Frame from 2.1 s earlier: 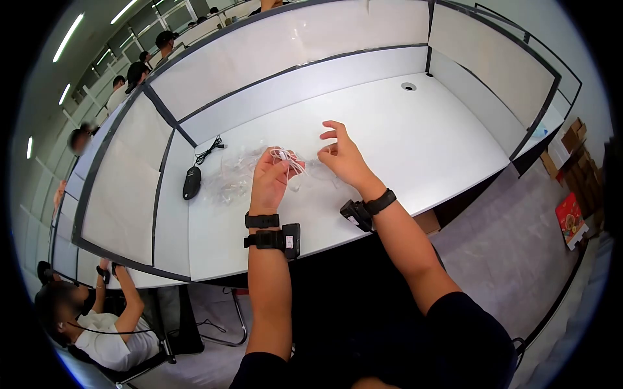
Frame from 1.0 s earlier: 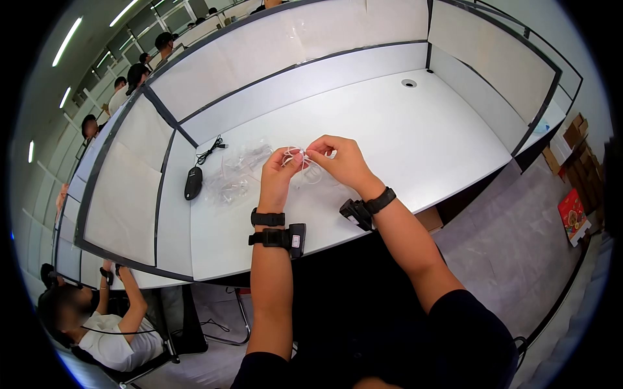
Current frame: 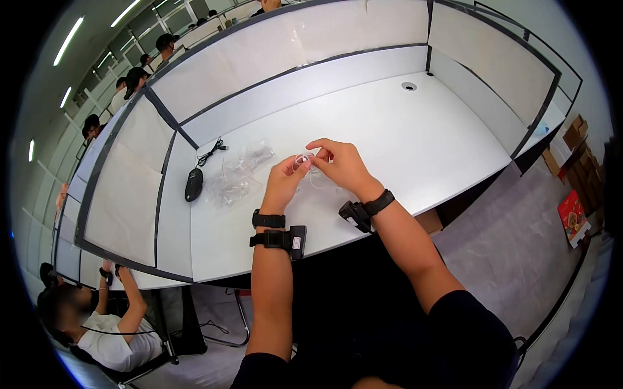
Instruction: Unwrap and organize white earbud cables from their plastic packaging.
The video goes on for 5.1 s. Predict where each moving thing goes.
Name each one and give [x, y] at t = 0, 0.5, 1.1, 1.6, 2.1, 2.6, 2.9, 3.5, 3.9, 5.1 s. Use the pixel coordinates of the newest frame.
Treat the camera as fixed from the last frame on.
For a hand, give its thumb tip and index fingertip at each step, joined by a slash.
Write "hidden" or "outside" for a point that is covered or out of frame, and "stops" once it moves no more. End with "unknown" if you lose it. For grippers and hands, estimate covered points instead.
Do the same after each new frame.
white wired earbuds: [305, 159] [303, 160] [305, 162] [306, 164] [303, 164] [304, 179] [305, 177] [310, 169] [307, 168] [304, 174]
left hand: [307, 163]/[311, 163] [308, 162]/[311, 159] [309, 166]/[311, 150] [306, 172]/[303, 141] [308, 166]/[307, 156] [304, 174]/[307, 185] [302, 173]/[304, 183] [310, 166]/[305, 177] stops
right hand: [312, 159]/[312, 149] [313, 157]/[313, 152] [314, 159]/[315, 148] [313, 165]/[310, 159] [313, 160]/[313, 158] [310, 162]/[309, 167] [307, 162]/[308, 161] [314, 156]/[319, 149] [314, 161]/[313, 157] [343, 126]/[341, 132]

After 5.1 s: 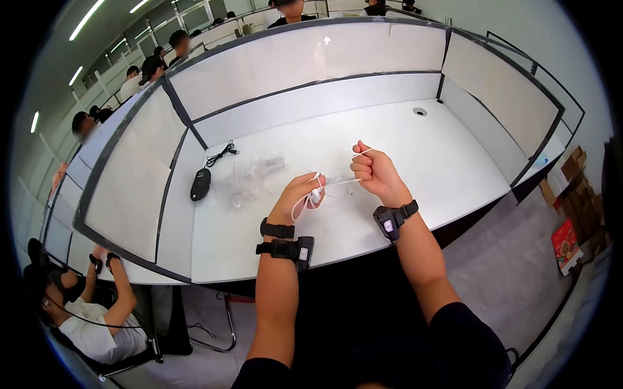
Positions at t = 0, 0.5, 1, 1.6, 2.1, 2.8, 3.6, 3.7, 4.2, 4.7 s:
white wired earbuds: [320, 187] [325, 181] [331, 179] [334, 176] [340, 172] [327, 161] [356, 158] [357, 158] [359, 151] [372, 161]
left hand: [322, 175]/[321, 189] [323, 183]/[318, 182] [322, 178]/[321, 174] [329, 183]/[324, 182] [327, 182]/[322, 181] [293, 161]/[296, 164] [314, 174]/[304, 183] [316, 175]/[306, 184] [306, 171]/[299, 174] [273, 181]/[273, 176]
right hand: [361, 145]/[359, 150] [343, 168]/[344, 166] [342, 175]/[342, 171] [348, 162]/[346, 161] [380, 134]/[374, 138] [387, 135]/[382, 139] [394, 131]/[390, 134] [394, 130]/[390, 133] [402, 127]/[398, 131] [457, 141]/[457, 141]

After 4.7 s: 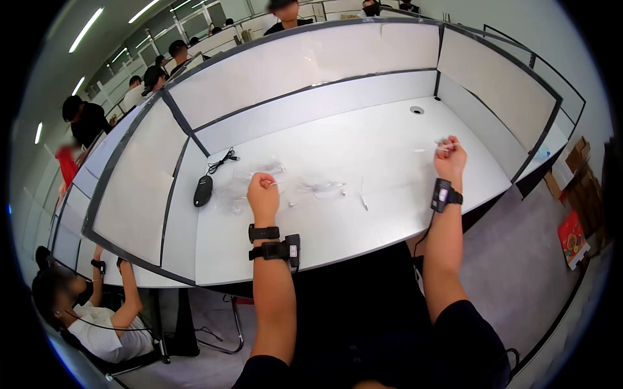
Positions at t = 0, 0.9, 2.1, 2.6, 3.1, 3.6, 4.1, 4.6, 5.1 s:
white wired earbuds: [365, 163] [374, 180] [456, 182] [362, 164] [211, 146] [245, 198] stops
white wired earbuds: [323, 188] [323, 188] [323, 188] [323, 188] [323, 188] [323, 188] [323, 188] [330, 174] [315, 162]
left hand: [270, 185]/[270, 181] [185, 239]/[182, 243] [288, 175]/[275, 160] [298, 241]/[285, 215] [247, 214]/[258, 217] [177, 163]/[175, 156] [237, 177]/[220, 161] [318, 182]/[322, 170] [317, 171]/[320, 167]
right hand: [453, 139]/[452, 139] [503, 109]/[502, 105] [447, 182]/[453, 174] [349, 174]/[358, 171] [198, 135]/[206, 135] [267, 215]/[263, 205] [331, 177]/[331, 164] [341, 176]/[340, 172] [336, 154]/[336, 146]

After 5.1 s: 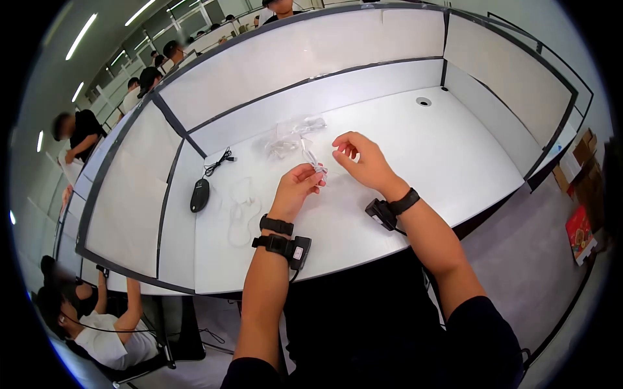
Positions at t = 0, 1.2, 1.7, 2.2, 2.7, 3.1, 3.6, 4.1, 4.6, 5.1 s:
white wired earbuds: [314, 164] [319, 171] [317, 169] [316, 169] [323, 171] [322, 170] [324, 170] [327, 169] [323, 169] [321, 169]
right hand: [337, 154]/[337, 145] [330, 170]/[330, 170] [327, 171]/[328, 167] [331, 167]/[327, 159] [333, 168]/[334, 156] [334, 166]/[336, 156] [333, 171]/[330, 159] [334, 171]/[329, 159] [328, 171]/[324, 163] [328, 174]/[326, 165]

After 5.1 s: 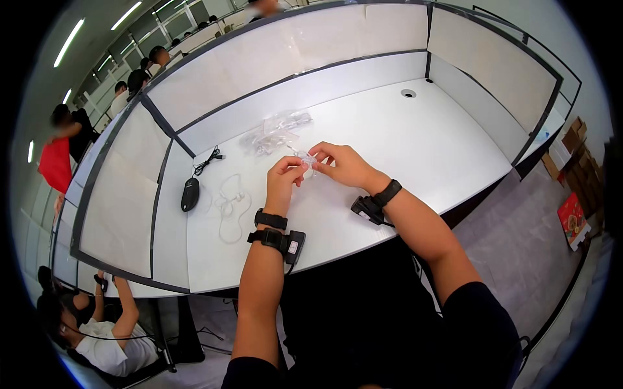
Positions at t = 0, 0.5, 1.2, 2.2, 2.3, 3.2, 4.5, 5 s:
white wired earbuds: [308, 159] [313, 160] [313, 160] [313, 168] [311, 169] [316, 157] [309, 153] [318, 143]
right hand: [315, 166]/[312, 157] [320, 171]/[324, 162] [319, 169]/[319, 156] [321, 177]/[323, 173] [319, 178]/[324, 175] [320, 162]/[319, 158] [322, 147]/[318, 141] [327, 140]/[326, 137]

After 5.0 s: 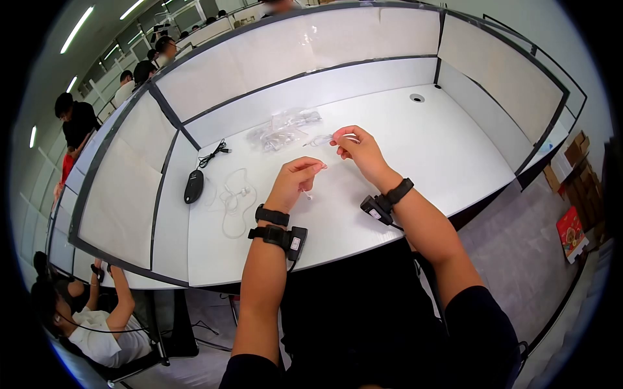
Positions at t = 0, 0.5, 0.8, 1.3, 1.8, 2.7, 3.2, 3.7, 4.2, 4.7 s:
white wired earbuds: [328, 141] [323, 151] [323, 159] [319, 156] [327, 165] [311, 152] [309, 152] [310, 157] [310, 156] [319, 152]
left hand: [317, 166]/[323, 168] [297, 157]/[296, 156] [315, 159]/[315, 157] [310, 164]/[310, 168] [314, 163]/[317, 179] [297, 152]/[307, 160] [301, 152]/[314, 152] [303, 158]/[317, 155] [303, 156]/[317, 153] [311, 157]/[321, 156]
right hand: [338, 138]/[336, 136] [335, 140]/[331, 141] [327, 155]/[324, 153] [331, 158]/[333, 141] [339, 155]/[337, 156] [327, 164]/[328, 170] [327, 159]/[326, 152] [324, 160]/[322, 139] [326, 162]/[324, 157] [328, 160]/[328, 157]

